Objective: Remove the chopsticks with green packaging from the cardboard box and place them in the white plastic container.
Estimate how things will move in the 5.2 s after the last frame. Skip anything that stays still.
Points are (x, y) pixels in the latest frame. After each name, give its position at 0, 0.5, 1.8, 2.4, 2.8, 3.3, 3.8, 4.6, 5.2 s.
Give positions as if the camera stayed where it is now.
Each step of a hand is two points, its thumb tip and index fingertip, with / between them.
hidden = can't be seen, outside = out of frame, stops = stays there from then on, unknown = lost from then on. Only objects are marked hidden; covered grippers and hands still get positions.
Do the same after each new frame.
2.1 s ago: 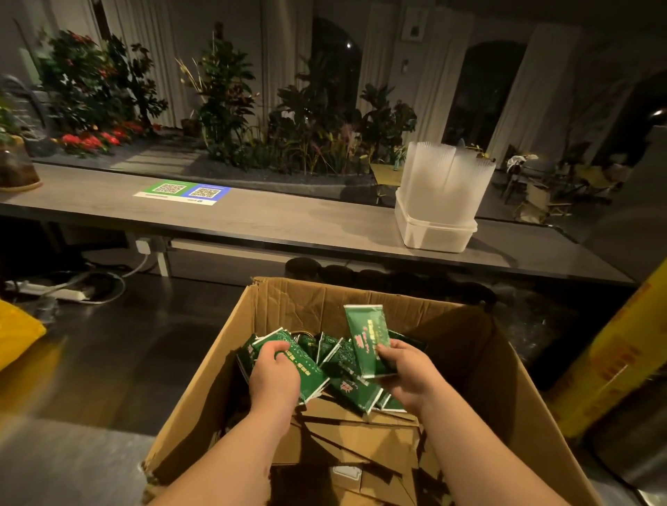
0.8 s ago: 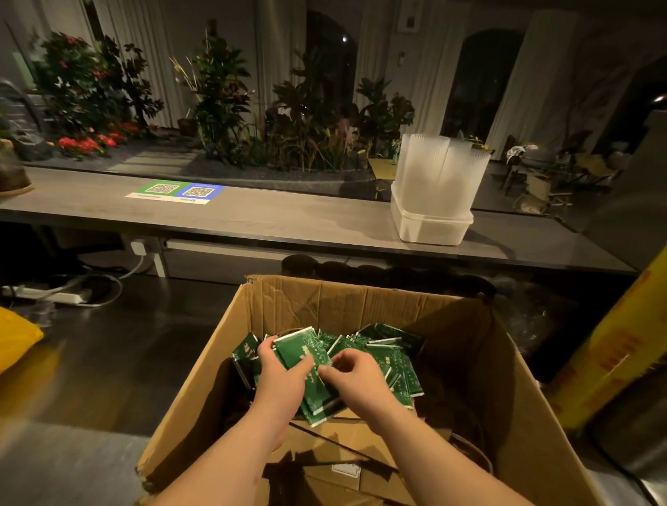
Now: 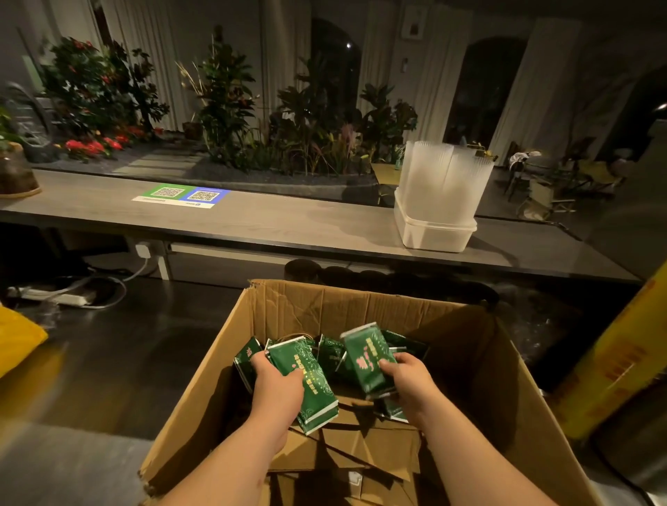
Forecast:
stack of green chopstick packets: (305, 383) (311, 381) (311, 382) (313, 386) (319, 385) (309, 379) (310, 378) (320, 388) (347, 390)
green chopstick packet: (370, 360) (312, 378) hidden hidden hidden hidden hidden hidden hidden
green chopstick packet: hidden (403, 381) (387, 394) (391, 378) (321, 371) hidden hidden hidden hidden
left hand: (296, 371)/(277, 347) (309, 368)/(287, 348) (308, 368)/(284, 348) (310, 372)/(285, 354) (325, 349)/(292, 341) (311, 363)/(299, 356) (311, 363)/(299, 355) (325, 347)/(305, 348) (339, 326)/(323, 336)
right hand: (380, 363)/(379, 360) (336, 355)/(339, 372) (386, 372)/(405, 375) (398, 377)/(403, 372) (330, 368)/(342, 369) (381, 393)/(405, 372) (362, 403)/(358, 379) (361, 369)/(348, 360) (343, 356)/(354, 341)

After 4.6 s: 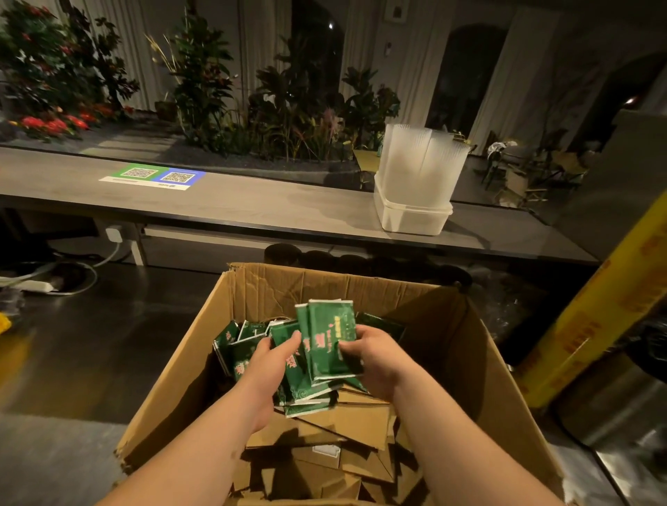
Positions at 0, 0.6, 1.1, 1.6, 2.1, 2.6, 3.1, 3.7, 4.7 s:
stack of green chopstick packets: (299, 365) (325, 364) outside outside outside outside outside outside hidden
stack of green chopstick packets: hidden hidden (256, 375) (256, 375) (256, 375) (256, 375) (256, 375) (256, 375) (267, 365)
left hand: (304, 326)/(285, 328) (317, 303)/(302, 315) (437, 467)/(367, 428) outside outside outside outside (420, 500)/outside (263, 378)/(242, 357)
right hand: (339, 347)/(327, 339) (321, 333)/(333, 319) outside outside outside outside outside outside (354, 387)/(353, 370)

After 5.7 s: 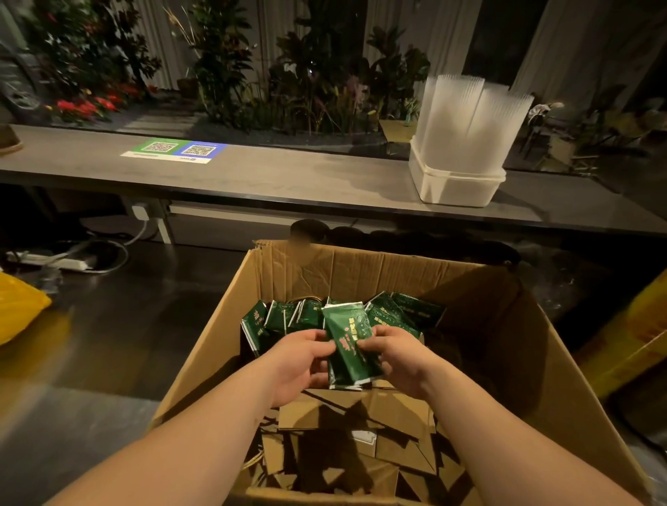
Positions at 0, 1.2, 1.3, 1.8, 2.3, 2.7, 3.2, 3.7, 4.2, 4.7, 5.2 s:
stack of green chopstick packets: (349, 344) (376, 308) (380, 307) (326, 352) (312, 336) (306, 338) (297, 328) (299, 338) (287, 327) (288, 338) (287, 332)
green chopstick packet: hidden hidden hidden (395, 330) (382, 324) (340, 302) hidden hidden hidden hidden hidden
green chopstick packet: hidden hidden hidden hidden hidden hidden hidden (346, 313) (349, 323) (361, 314) (291, 317)
left hand: (335, 346)/(343, 342) (326, 327)/(350, 309) (331, 333)/(354, 325) (335, 347)/(350, 340) (318, 317)/(333, 327) (321, 307)/(331, 323) (315, 315)/(323, 322) (327, 304)/(320, 318) (307, 315)/(312, 322) (311, 320)/(314, 326) (303, 302)/(314, 311)
right hand: (358, 346)/(352, 342) (382, 319)/(365, 315) (384, 318)/(368, 314) (336, 343)/(340, 329) (396, 355)/(392, 336) (353, 317)/(349, 314) (359, 357)/(373, 333) (325, 329)/(320, 326) (363, 356)/(361, 324) (372, 320)/(372, 319) (329, 312)/(324, 308)

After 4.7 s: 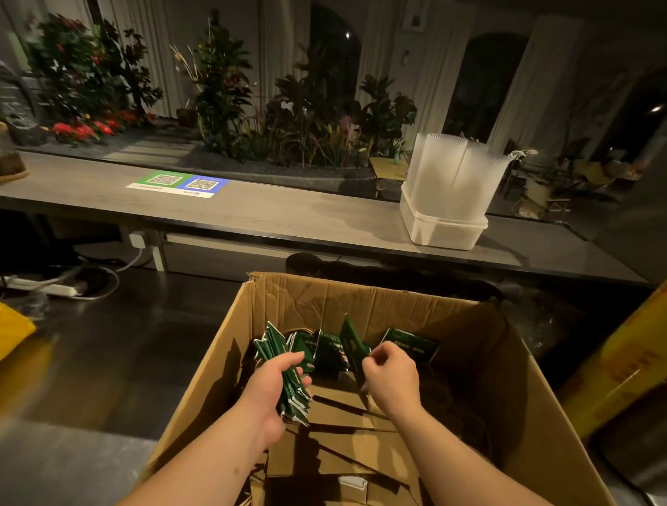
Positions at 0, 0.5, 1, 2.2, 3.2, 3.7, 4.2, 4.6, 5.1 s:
stack of green chopstick packets: (283, 373) (284, 368) (281, 368) (289, 366) (292, 361) (381, 397) outside outside outside
green chopstick packet: (354, 351) (288, 353) hidden hidden hidden hidden hidden hidden hidden
green chopstick packet: (412, 345) (412, 345) (412, 345) (404, 350) (301, 344) hidden hidden hidden hidden
left hand: (307, 356)/(309, 362) (300, 338)/(309, 347) (296, 334)/(305, 350) (307, 342)/(316, 353) (305, 348)/(314, 349) (433, 415)/(380, 365) outside outside outside
right hand: (365, 356)/(364, 356) (324, 348)/(319, 345) (354, 365)/(351, 356) (417, 354)/(415, 332) (317, 342)/(325, 333) (410, 385)/(410, 349) outside outside outside

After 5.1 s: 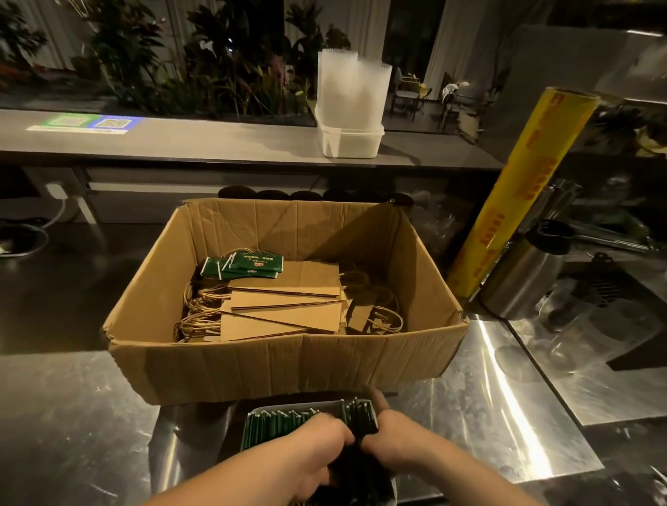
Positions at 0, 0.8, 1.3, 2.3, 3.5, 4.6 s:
small stack of green chopstick packets: (243, 266) (243, 266) (243, 266) (225, 259) (214, 232) (294, 269)
left hand: (346, 445)/(351, 436) (341, 460)/(344, 437) (332, 458)/(345, 425) (202, 287)/(202, 276) (216, 228)/(233, 227) (273, 261)/(285, 259)
right hand: (362, 443)/(361, 401) (380, 454)/(371, 431) (379, 437)/(368, 424) (248, 272)/(249, 253) (214, 236)/(219, 210) (315, 262)/(314, 261)

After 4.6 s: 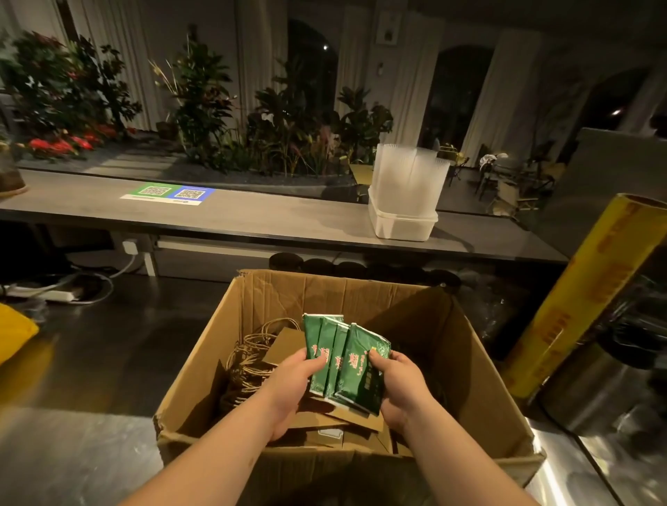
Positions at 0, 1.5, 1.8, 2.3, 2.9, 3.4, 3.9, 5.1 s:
small stack of green chopstick packets: (346, 362) (472, 443) outside outside outside outside outside hidden
left hand: (326, 352)/(338, 351) outside/(467, 472) outside outside outside outside outside outside
right hand: (368, 356)/(366, 352) (439, 451)/(449, 414) outside/(448, 502) outside outside outside outside outside

